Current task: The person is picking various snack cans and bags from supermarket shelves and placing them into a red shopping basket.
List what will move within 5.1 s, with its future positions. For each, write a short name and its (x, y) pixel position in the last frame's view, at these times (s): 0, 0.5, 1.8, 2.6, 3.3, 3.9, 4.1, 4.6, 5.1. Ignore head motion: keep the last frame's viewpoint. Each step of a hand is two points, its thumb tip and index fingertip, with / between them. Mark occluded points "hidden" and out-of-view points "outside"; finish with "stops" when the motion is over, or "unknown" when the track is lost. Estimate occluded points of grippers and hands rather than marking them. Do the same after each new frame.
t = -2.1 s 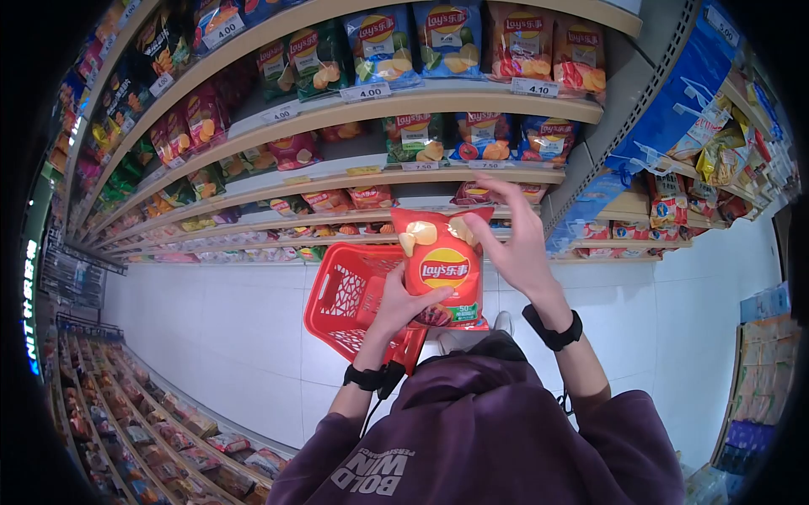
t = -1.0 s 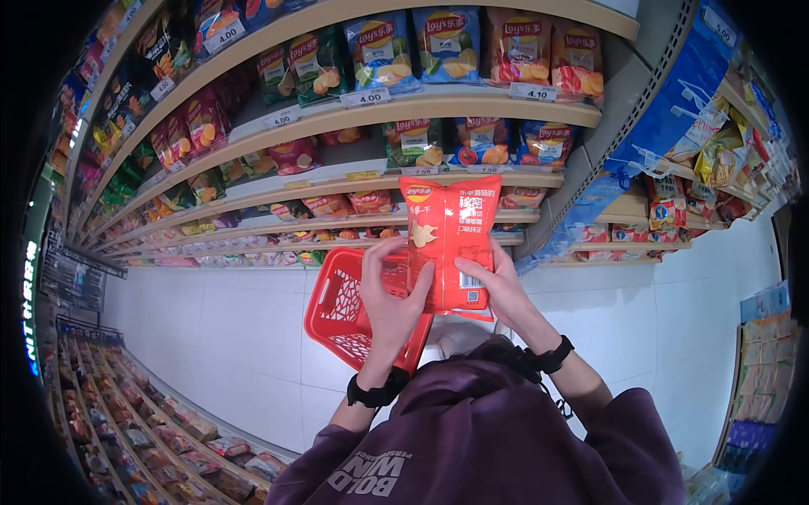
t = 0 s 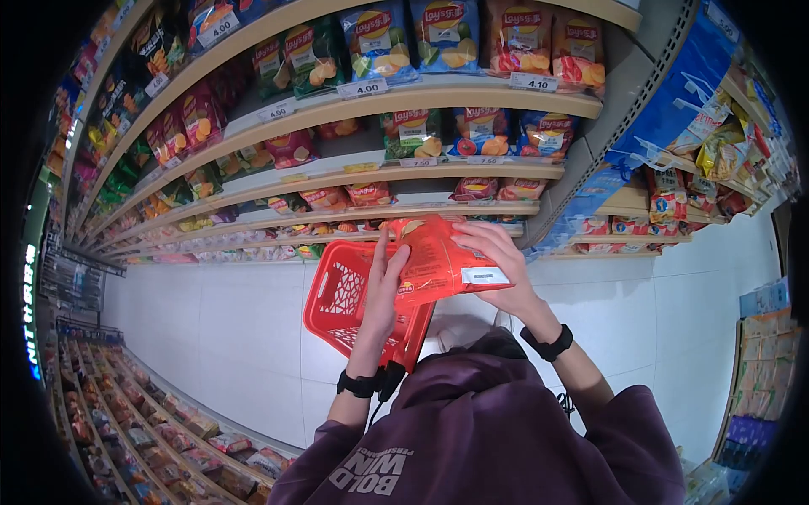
red Lay's chip bag: (442, 259) (442, 260) (415, 288) (403, 386) (385, 357) (355, 336) (368, 338) (386, 315) (388, 309)
red plastic shopping basket: (364, 302) (364, 302) (364, 302) (381, 303) (404, 311) (411, 325) stops
left hand: (406, 253)/(387, 228) (406, 252)/(394, 229) (414, 300)/(410, 293) (403, 385)/(398, 382) (389, 358)/(383, 352) (360, 341)/(365, 339) (370, 342)/(374, 346) (383, 331)/(381, 330) (389, 323)/(386, 325)
right hand: (461, 283)/(457, 239) (460, 284)/(458, 240) (442, 284)/(444, 283) (423, 299)/(420, 304) (475, 277)/(473, 282) (359, 346)/(376, 335) (365, 347)/(381, 340) (388, 325)/(394, 324) (392, 321)/(398, 315)

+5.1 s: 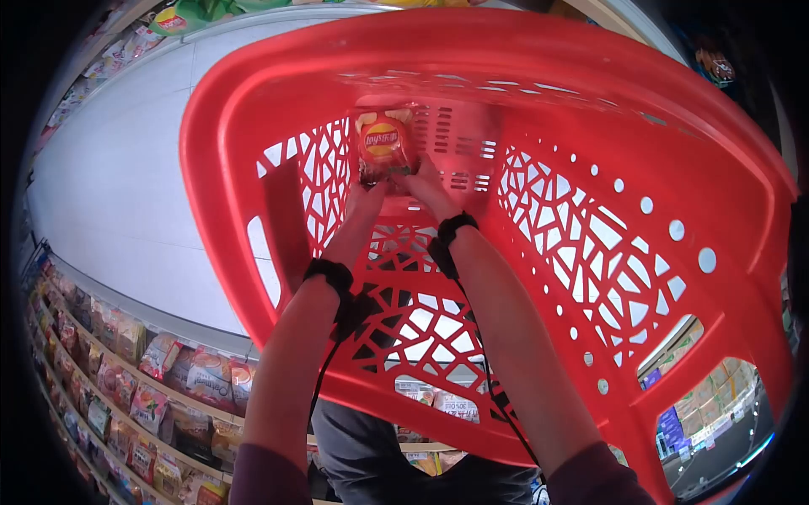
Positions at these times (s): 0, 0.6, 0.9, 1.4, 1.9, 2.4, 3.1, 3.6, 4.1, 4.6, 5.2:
red Lay's chip bag: (386, 144) (382, 139) (381, 136) (354, 160) stops
red plastic shopping basket: (445, 208) (445, 208) (445, 208) (445, 208) (445, 208) (485, 212) (423, 218) (413, 227) (413, 233) (402, 272) (402, 272)
left hand: (387, 183)/(372, 176) (383, 153)/(381, 151) (377, 138)/(390, 148) (396, 239)/(387, 239) (319, 437)/(321, 412) (281, 460)/(283, 443) (283, 469)/(283, 451) (283, 471)/(281, 455) (287, 474)/(286, 456) (290, 465)/(290, 450) (199, 438)/(201, 423)
right hand: (391, 173)/(406, 154) (386, 164)/(400, 125) (386, 166)/(378, 133) (422, 227)/(420, 214) (556, 498)/(566, 462) unknown

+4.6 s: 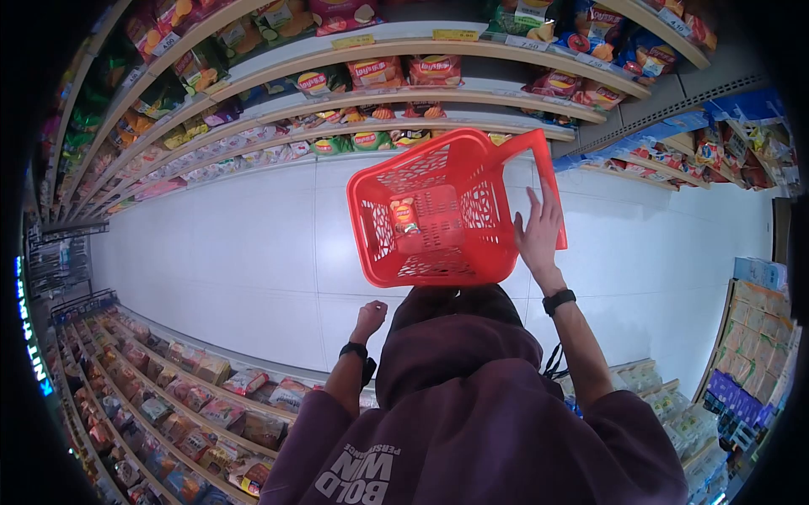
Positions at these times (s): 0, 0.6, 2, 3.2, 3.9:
red Lay's chip bag: (404, 217) (404, 217) (405, 219) (431, 197) (432, 196)
red plastic shopping basket: (432, 212) (432, 212) (421, 215) (423, 226) (430, 232)
left hand: (385, 303)/(385, 307) (336, 294)/(337, 295) (357, 239)/(357, 230) stops
right hand: (522, 215)/(531, 192) (438, 230)/(445, 227) (403, 222)/(416, 216) (431, 201)/(453, 203) (420, 208)/(438, 196)

